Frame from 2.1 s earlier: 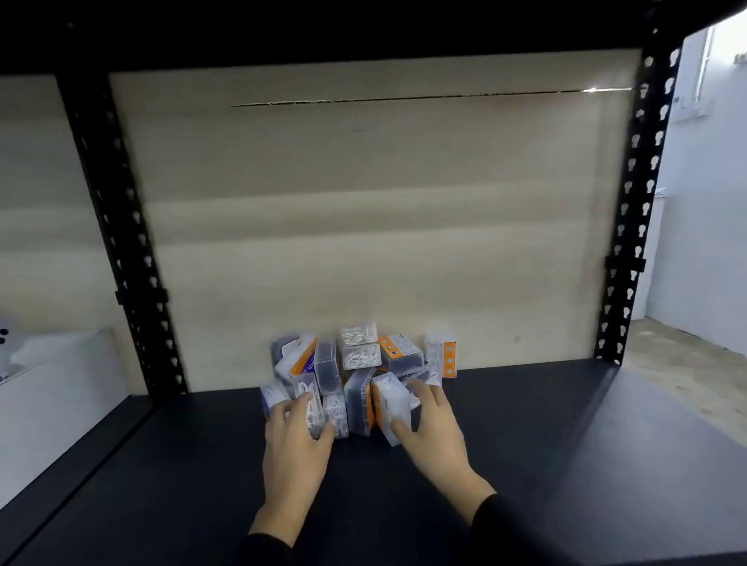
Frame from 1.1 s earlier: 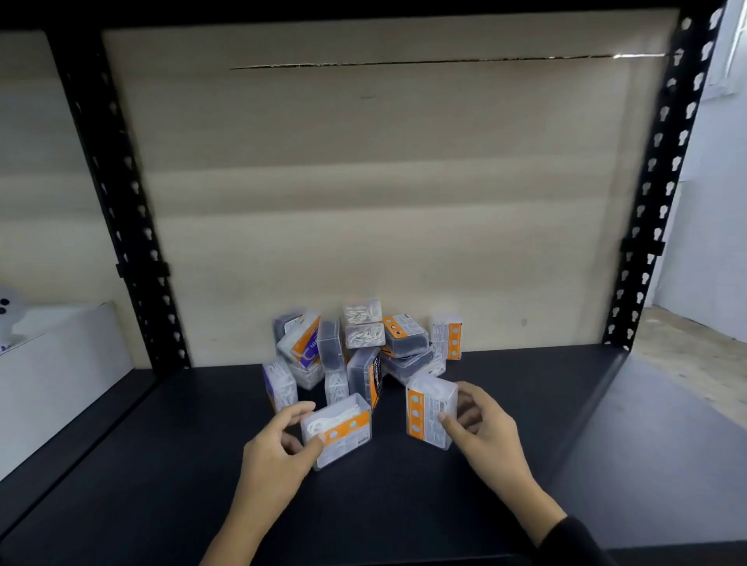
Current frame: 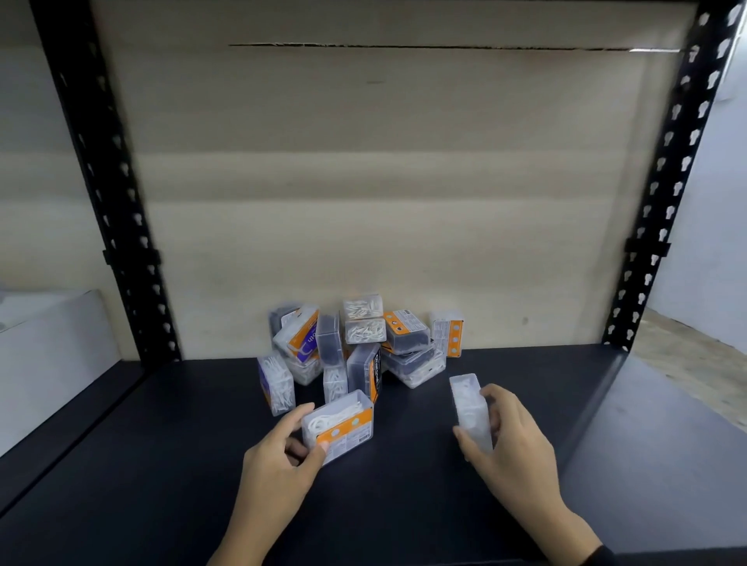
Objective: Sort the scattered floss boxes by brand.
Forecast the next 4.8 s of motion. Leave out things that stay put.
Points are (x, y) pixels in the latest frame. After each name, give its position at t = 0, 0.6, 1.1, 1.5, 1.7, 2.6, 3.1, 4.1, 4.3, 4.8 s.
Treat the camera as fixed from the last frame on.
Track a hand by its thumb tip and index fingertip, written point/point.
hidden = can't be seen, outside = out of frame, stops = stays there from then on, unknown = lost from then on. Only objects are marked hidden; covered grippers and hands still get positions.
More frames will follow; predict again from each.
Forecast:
blue Round floss box: (340, 427) (347, 437) (350, 436) (355, 444) (359, 444) (432, 459) stops
purple Smooth floss box: (470, 413) (451, 435) (452, 430) (472, 436) (492, 440) (547, 452) stops
black Charcoal floss box: (329, 338) (329, 338) (329, 338) (329, 338) (329, 338) (329, 338) (329, 327) (348, 412) (303, 444) (216, 470)
black Charcoal floss box: (406, 330) (406, 330) (406, 330) (406, 330) (406, 330) (406, 330) (398, 326) (459, 369) (407, 375) (305, 438)
left hand: (323, 447)/(314, 401) (316, 456)/(341, 407) (329, 460)/(336, 403) (336, 453)/(334, 402) (339, 458)/(339, 415) (340, 348)/(328, 320) (342, 336)/(327, 316) (328, 424)/(327, 395) (281, 460)/(286, 427) (181, 507)/(199, 450)
right hand: (456, 433)/(475, 395) (456, 419)/(468, 381) (452, 459)/(460, 401) (487, 440)/(489, 420) (505, 441)/(508, 419) (490, 354)/(487, 333) (391, 345)/(404, 317) (476, 336)/(466, 348) (423, 339)/(414, 348) (315, 400)/(311, 411)

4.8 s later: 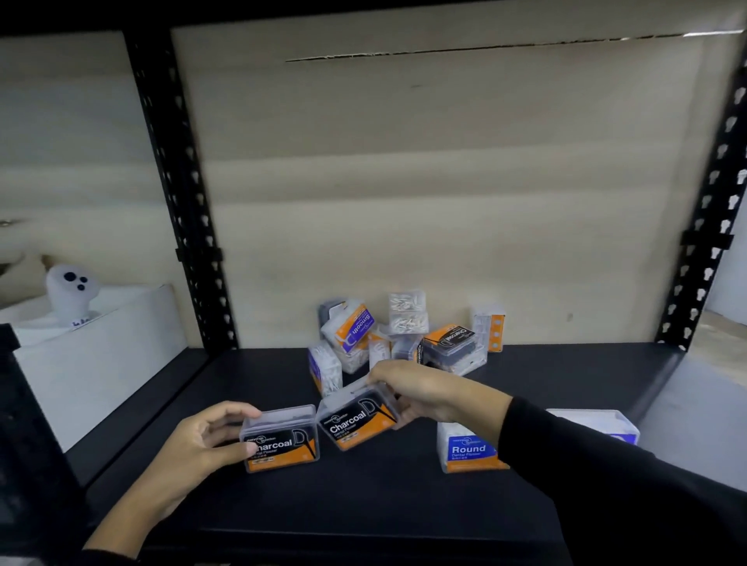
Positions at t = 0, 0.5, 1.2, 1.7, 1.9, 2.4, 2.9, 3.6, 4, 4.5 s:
black Charcoal floss box: (357, 415) (351, 436) stops
blue Round floss box: (407, 301) (407, 301) (407, 301) (404, 305) (404, 305) (401, 285) (399, 286) (419, 340) (426, 353) (426, 397)
blue Round floss box: (409, 322) (409, 322) (409, 322) (406, 324) (408, 322) (423, 304) (458, 310) (510, 342) (520, 343) (524, 366)
left hand: (258, 463)/(266, 420) (249, 465)/(259, 422) (369, 319)/(385, 302) (380, 307)/(426, 287) (381, 311)/(423, 285) (393, 295)/(398, 266) (383, 295)/(375, 272) (403, 350)/(406, 333) (419, 346)/(410, 316) (456, 376)/(452, 357)
right hand: (366, 381)/(363, 390) (359, 438)/(349, 403) (432, 336)/(414, 318) (429, 329)/(408, 305) (430, 328)/(411, 306) (436, 318)/(429, 293) (473, 293)/(472, 280) (517, 311)/(519, 313) (525, 313)/(531, 315) (540, 356)/(537, 352)

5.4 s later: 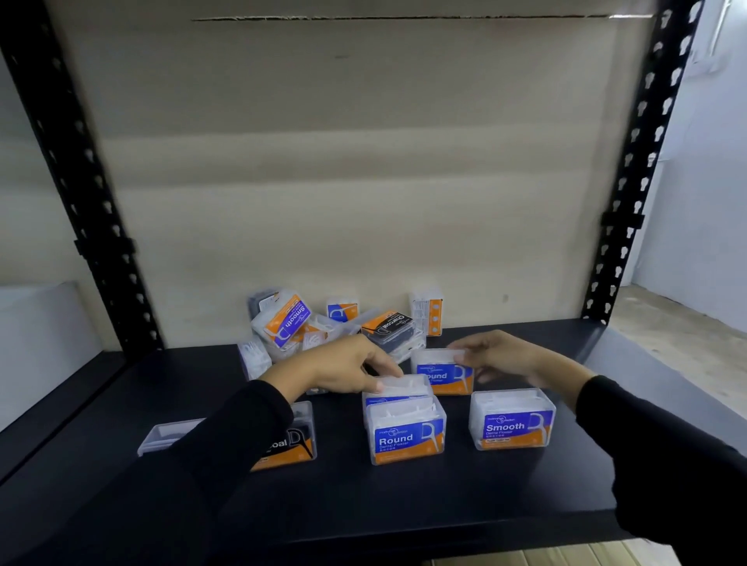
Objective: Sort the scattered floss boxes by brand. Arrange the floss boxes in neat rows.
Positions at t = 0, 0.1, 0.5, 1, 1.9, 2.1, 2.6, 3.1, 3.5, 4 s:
blue Round floss box: (444, 371) (427, 372) (396, 376) (378, 380) stops
black Charcoal floss box: (347, 367) (347, 367) (347, 367) (349, 361) (197, 373) (195, 401) (205, 403) stops
black Charcoal floss box: (388, 329) (388, 329) (388, 329) (379, 331) (313, 351) (288, 386) (304, 395) (311, 399) (327, 389) (298, 383)
left hand: (382, 385)/(403, 370) (384, 388)/(407, 375) (367, 353)/(376, 348) (368, 326)/(345, 305) (167, 378)/(174, 354) (159, 414)/(172, 390) (167, 416)/(181, 393) (160, 425)/(180, 394) stops
right hand: (455, 358)/(446, 351) (436, 357)/(427, 352) (409, 362)/(400, 369) (397, 353)/(377, 313) (310, 349)/(312, 320) (284, 380)/(288, 354) (285, 383)/(297, 362) (335, 365)/(279, 365) (338, 358)/(300, 361) (285, 378)/(290, 358)

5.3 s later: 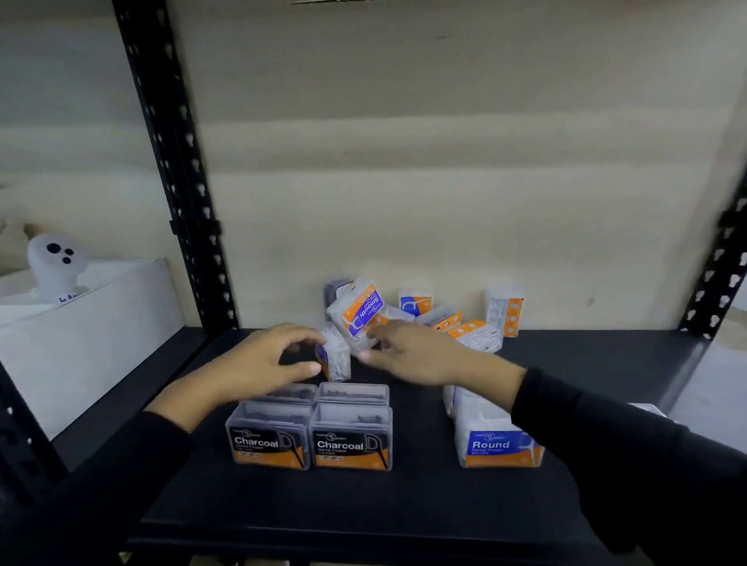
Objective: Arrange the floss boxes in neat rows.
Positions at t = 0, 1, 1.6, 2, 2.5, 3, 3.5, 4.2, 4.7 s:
purple Smooth floss box: (334, 352) (310, 365) (315, 366) (355, 366) (424, 370) (499, 361) (586, 397) (598, 397) (598, 397)
purple Smooth floss box: hidden (395, 368) (407, 361) (463, 357) (557, 372) (671, 392) (738, 426) (740, 442) (740, 442)
left hand: (330, 375)/(334, 345) (303, 362)/(327, 342) (297, 360)/(315, 344) (338, 364)/(351, 346) (414, 362)/(422, 350) (489, 359)/(492, 341) (580, 385)/(584, 376) (469, 311)/(476, 308) (444, 321)/(437, 309)
right hand: (356, 353)/(369, 353) (409, 356)/(380, 342) (416, 355)/(412, 335) (474, 355)/(469, 335) (569, 370)/(559, 356) (686, 392)/(665, 378) outside/(719, 408) (632, 332)/(618, 326) (512, 301)/(499, 284)

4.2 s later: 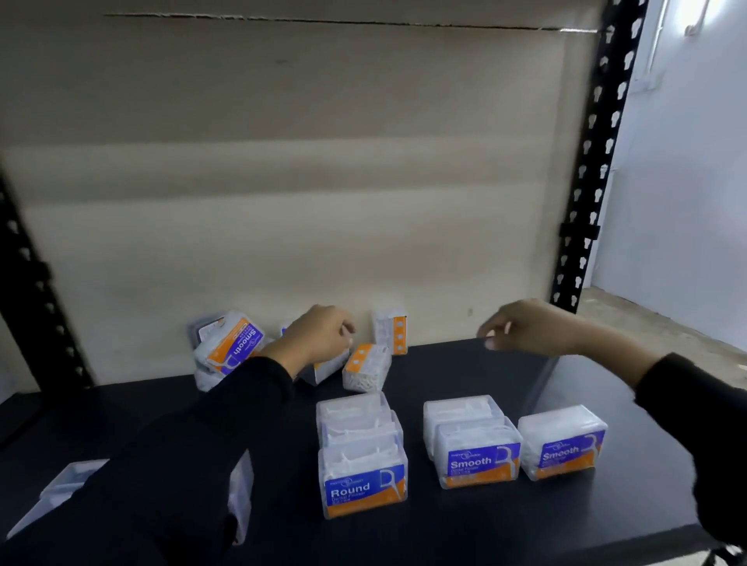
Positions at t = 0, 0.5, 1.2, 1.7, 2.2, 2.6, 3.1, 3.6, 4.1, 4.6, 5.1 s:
black Charcoal floss box: (327, 365) (324, 363) (319, 383) (293, 392) (292, 393) (292, 395) (265, 414) (216, 441) (190, 455) (174, 446) (174, 446)
purple Smooth floss box: (391, 330) (388, 330) (455, 354) (460, 358) (451, 368) (452, 370) (479, 385) (535, 408) (554, 426) (522, 427) (522, 427)
left hand: (344, 339)/(353, 334) (325, 350)/(320, 337) (305, 383)/(332, 366) (300, 388)/(303, 366) (300, 387)/(303, 363) (296, 386)/(299, 368) (262, 402)/(277, 373) (218, 422)/(224, 402) (194, 428)/(223, 410) (213, 350)/(226, 333) (243, 349)/(251, 322)
right hand: (486, 344)/(477, 339) (393, 321)/(382, 304) (452, 341)/(458, 324) (470, 344)/(479, 346) (454, 345)/(459, 344) (463, 358)/(461, 345) (494, 371)/(478, 356) (552, 395)/(530, 378) (575, 404)/(547, 397) (483, 357)/(466, 351) (385, 373)/(341, 351)

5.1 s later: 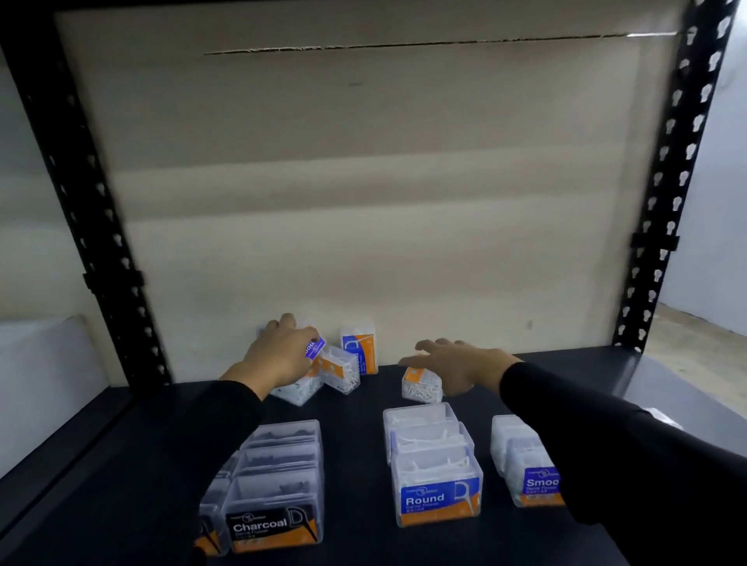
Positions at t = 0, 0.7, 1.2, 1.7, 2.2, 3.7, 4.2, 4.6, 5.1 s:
purple Smooth floss box: (307, 348) (310, 352) (331, 382) (318, 392) (301, 405) (435, 382) (530, 395) (575, 404) (590, 409)
blue Round floss box: (421, 384) (433, 386) (462, 380) (475, 384) (475, 385) (420, 401) (408, 402) stops
left hand: (309, 355)/(316, 329) (305, 359)/(315, 334) (321, 389)/(321, 368) (305, 411)/(310, 375) (290, 392)/(300, 380) (411, 395)/(422, 388) (398, 398)/(408, 393) stops
right hand: (445, 385)/(400, 360) (447, 406)/(412, 369) (452, 394)/(451, 367) (488, 378)/(482, 359) (490, 378)/(476, 356) (455, 369)/(430, 366) (558, 385)/(529, 376) (595, 394)/(573, 391) (598, 403)/(592, 405)

